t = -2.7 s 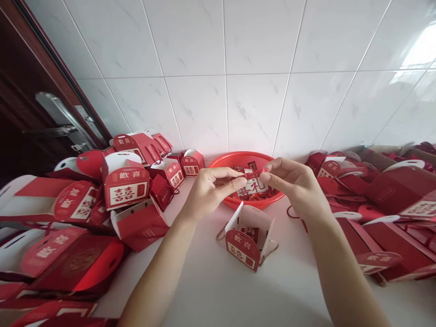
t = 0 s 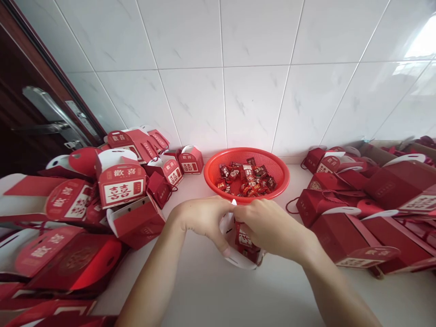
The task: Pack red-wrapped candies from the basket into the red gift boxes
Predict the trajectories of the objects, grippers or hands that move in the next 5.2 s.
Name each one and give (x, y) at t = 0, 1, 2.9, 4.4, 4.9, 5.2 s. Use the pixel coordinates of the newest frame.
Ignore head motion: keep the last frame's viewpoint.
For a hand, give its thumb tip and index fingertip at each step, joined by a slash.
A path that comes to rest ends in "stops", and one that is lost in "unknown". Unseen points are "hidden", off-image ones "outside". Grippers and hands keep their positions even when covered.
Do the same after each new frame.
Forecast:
left hand: (232, 262)/(246, 234) (232, 256)/(242, 225) unknown
right hand: (249, 224)/(237, 230) (251, 222)/(244, 228) (271, 226)/(253, 201) (256, 227)/(260, 211) stops

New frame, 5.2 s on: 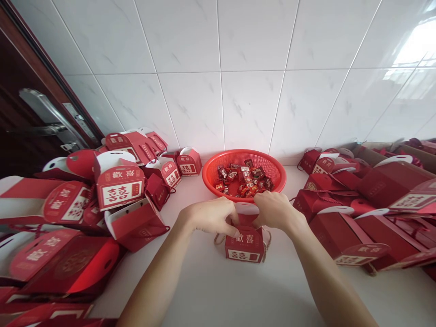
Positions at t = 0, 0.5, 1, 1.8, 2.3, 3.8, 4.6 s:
red gift box with tan rope handles: (245, 239) (241, 237) (236, 236) (237, 239) (242, 238) (246, 229) (261, 225)
left hand: (240, 239)/(229, 242) (233, 233)/(224, 237) (230, 232)/(220, 219) (235, 229)/(224, 222) (239, 229)/(225, 222) (234, 184)/(236, 179) (266, 216)/(265, 174)
right hand: (256, 226)/(257, 212) (255, 215)/(254, 211) (252, 225)/(255, 232) (252, 218)/(256, 221) (256, 226)/(253, 228) (257, 195)/(262, 202) (257, 185)/(255, 192)

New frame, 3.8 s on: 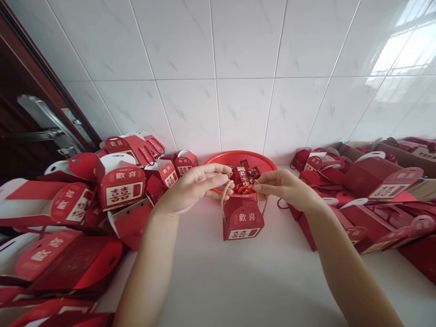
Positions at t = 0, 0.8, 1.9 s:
red gift box with tan rope handles: (243, 218) (256, 212) (261, 222)
left hand: (231, 177)/(233, 175) (259, 203)/(258, 169) (259, 210)/(252, 208)
right hand: (252, 188)/(257, 195) (251, 180)/(250, 186) (260, 194)/(266, 193)

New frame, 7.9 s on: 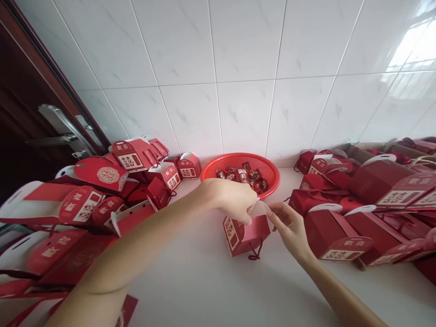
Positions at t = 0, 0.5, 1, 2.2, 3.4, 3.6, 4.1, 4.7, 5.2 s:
red gift box with dark red cord handles: (246, 231) (252, 231) (247, 232) (238, 238) (232, 239) stops
left hand: (244, 220)/(236, 215) (245, 217)/(236, 216) (233, 224)/(237, 222) (217, 244)/(229, 214) (229, 179)/(230, 177) (237, 174)/(237, 171) (239, 182)/(237, 180) (236, 185)/(238, 180) (235, 170)/(245, 167)
right hand: (267, 210)/(267, 213) (271, 212)/(262, 207) (257, 237)/(252, 220) (250, 263)/(246, 214) (265, 215)/(260, 214) (261, 216)/(257, 219) (257, 223)/(252, 224) stops

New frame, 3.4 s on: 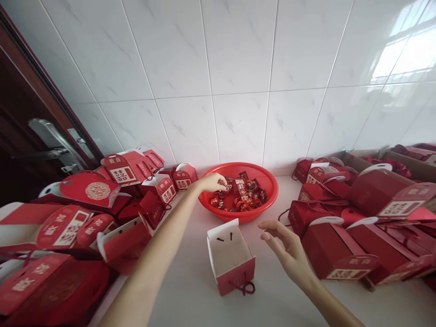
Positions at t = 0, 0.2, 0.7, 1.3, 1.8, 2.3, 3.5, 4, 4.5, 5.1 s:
left hand: (226, 191)/(227, 189) (235, 185)/(234, 182) (237, 193)/(235, 191) (235, 196)/(236, 191) (233, 181)/(242, 178) (233, 174)/(233, 174) (239, 192)/(239, 188) (263, 194)/(262, 189) (245, 189)/(244, 185) (234, 200)/(241, 196)
right hand: (265, 232)/(259, 231) (261, 233)/(257, 236) (257, 241)/(251, 242) (258, 243)/(251, 245) (258, 243)/(251, 245) (259, 244)/(252, 246) (259, 243)/(252, 246) (260, 243)/(252, 248) (258, 245)/(252, 251) (259, 244)/(253, 251)

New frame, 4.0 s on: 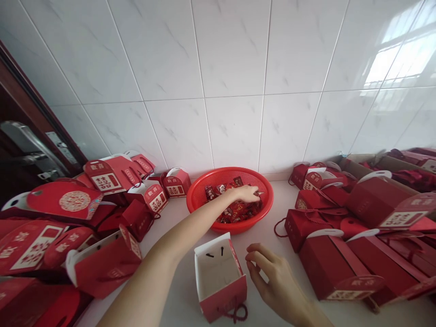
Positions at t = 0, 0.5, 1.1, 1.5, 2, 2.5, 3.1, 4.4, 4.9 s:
left hand: (258, 202)/(258, 195) (240, 196)/(238, 192) (228, 208)/(235, 204) (226, 197)/(221, 194) (219, 195)/(224, 187) (219, 192)/(228, 189) (231, 203)/(231, 206) (222, 225)/(229, 221) (224, 223)/(229, 218)
right hand: (253, 260)/(245, 265) (252, 262)/(245, 270) (252, 261)/(246, 269) (252, 262)/(245, 269) (252, 261)/(246, 269) (252, 263)/(245, 270) (252, 264)/(246, 274) (266, 235)/(270, 241) (261, 239)/(266, 245)

